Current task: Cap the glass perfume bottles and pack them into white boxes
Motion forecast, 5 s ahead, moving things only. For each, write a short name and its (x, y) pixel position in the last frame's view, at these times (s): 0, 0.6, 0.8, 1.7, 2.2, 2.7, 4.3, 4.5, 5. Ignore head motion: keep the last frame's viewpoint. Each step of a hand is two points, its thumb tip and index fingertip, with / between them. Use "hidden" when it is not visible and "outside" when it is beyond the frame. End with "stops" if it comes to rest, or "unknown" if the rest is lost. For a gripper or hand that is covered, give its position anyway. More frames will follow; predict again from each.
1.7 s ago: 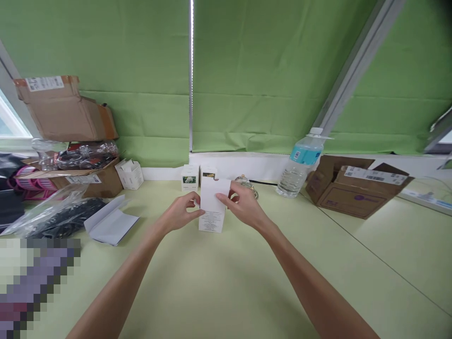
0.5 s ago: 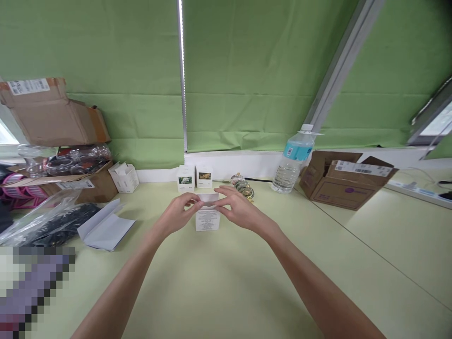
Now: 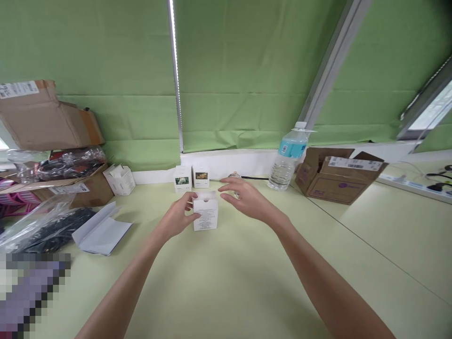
white perfume box with yellow picture: (206, 213) (202, 210) (201, 207) (193, 200) stops
round glass perfume bottle: hidden (242, 192) (242, 192) (239, 194) (231, 204) (216, 225) stops
left hand: (200, 214)/(199, 200) (199, 220)/(195, 201) (199, 221)/(199, 212) (189, 208)/(176, 195) (213, 219)/(212, 218) (221, 231)/(217, 225) (218, 231)/(216, 228) stops
right hand: (224, 195)/(218, 192) (251, 189)/(251, 181) (249, 192)/(250, 182) (242, 195)/(241, 191) (236, 205)/(234, 202) (227, 229)/(222, 224) (224, 215)/(229, 223) stops

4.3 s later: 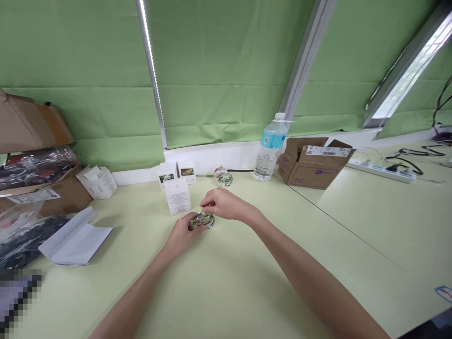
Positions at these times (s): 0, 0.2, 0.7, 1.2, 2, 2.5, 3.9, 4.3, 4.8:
gold bottle cap: (232, 195) (232, 195) (232, 195) (232, 195) (232, 195) (232, 195) (205, 204) (204, 205) (202, 210)
right hand: (209, 210)/(213, 218) (208, 211)/(215, 219) (207, 210)/(214, 219) (203, 213)/(206, 214) (203, 213)/(207, 211) (199, 217)/(205, 210) (205, 208)/(208, 212) (201, 212)/(205, 213) (206, 225)/(205, 215)

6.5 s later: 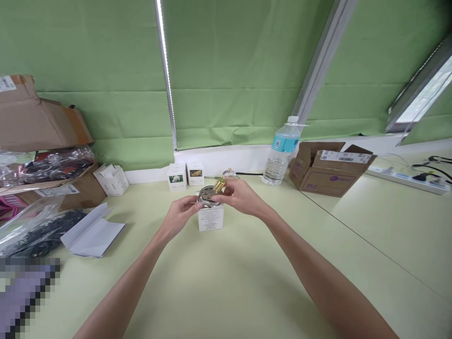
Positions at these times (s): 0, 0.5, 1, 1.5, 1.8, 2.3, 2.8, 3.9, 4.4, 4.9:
round glass perfume bottle: (209, 197) (209, 204) (209, 206) (208, 207) (208, 207) (208, 207) (208, 207) hidden hidden hidden
gold bottle cap: (220, 186) (214, 196) (213, 199) (212, 201) (212, 202) (211, 202) (212, 203) hidden hidden hidden
left hand: (202, 204)/(205, 199) (202, 205)/(205, 200) (203, 205)/(205, 199) (203, 205)/(207, 200) (203, 206)/(207, 200) (203, 207)/(206, 199) (204, 207)/(207, 200) (203, 207)/(207, 201) (206, 213)/(202, 196) (204, 207)/(206, 204)
right hand: (214, 198)/(220, 197) (213, 209)/(219, 205) (213, 209)/(220, 209) (213, 209)/(220, 210) (214, 210)/(220, 211) (216, 210)/(219, 211) (215, 210)/(220, 212) (212, 206)/(220, 217) (219, 190)/(221, 201) (221, 199)/(224, 202)

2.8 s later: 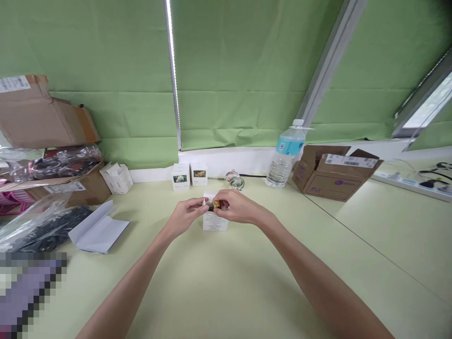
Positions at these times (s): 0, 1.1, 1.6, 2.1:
right hand: (220, 210)/(225, 213) (217, 207)/(224, 217) (225, 190)/(226, 202) (226, 200)/(229, 203)

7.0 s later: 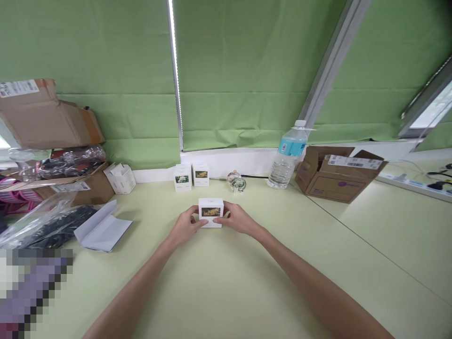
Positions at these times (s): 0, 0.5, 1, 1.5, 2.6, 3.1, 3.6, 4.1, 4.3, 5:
white perfume box with yellow picture: (210, 214) (206, 193) (201, 180) stops
white perfume box with printed text: (123, 179) (123, 179) (123, 179) (123, 179) (123, 178) (123, 179) (159, 181) (202, 211) stops
left hand: (206, 220)/(206, 211) (194, 208)/(193, 210) (195, 209)/(195, 215) (196, 210)/(196, 215) (131, 182)/(128, 170) (126, 180)/(122, 177) (154, 182)/(150, 178) (194, 209)/(193, 202) (191, 206)/(189, 194) (195, 222)/(191, 208)
right hand: (217, 221)/(214, 208) (210, 199)/(211, 195) (203, 186)/(207, 186) (208, 213)/(207, 217) (208, 222)/(207, 228) (208, 221)/(207, 228) (208, 220)/(206, 222) (208, 222)/(207, 213) (208, 222)/(206, 215) (223, 205)/(216, 205)

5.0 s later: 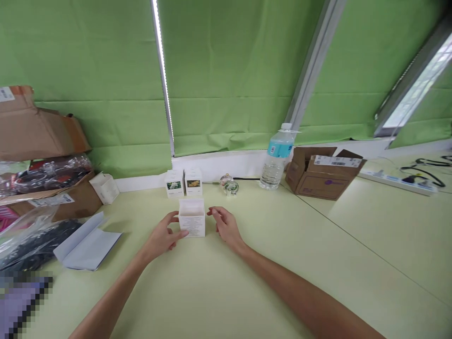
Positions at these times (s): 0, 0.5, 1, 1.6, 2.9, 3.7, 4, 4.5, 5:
white cardboard insert: (88, 245) (88, 245) (88, 245) (88, 245) (183, 214) (198, 217) (196, 218) (197, 216) (198, 213)
left hand: (187, 229)/(183, 215) (188, 232)/(186, 227) (157, 208)/(156, 211) (99, 227)/(89, 225) (162, 204)/(169, 201) (206, 243)/(193, 204) (203, 238)/(189, 201) (204, 237)/(184, 199) (198, 234)/(185, 198)
right hand: (215, 210)/(209, 210) (241, 195)/(240, 193) (238, 197)/(237, 203) (232, 202)/(233, 207) (199, 249)/(187, 225) (204, 237)/(194, 220) (204, 231)/(193, 221) (205, 221)/(195, 208) (212, 210)/(205, 216)

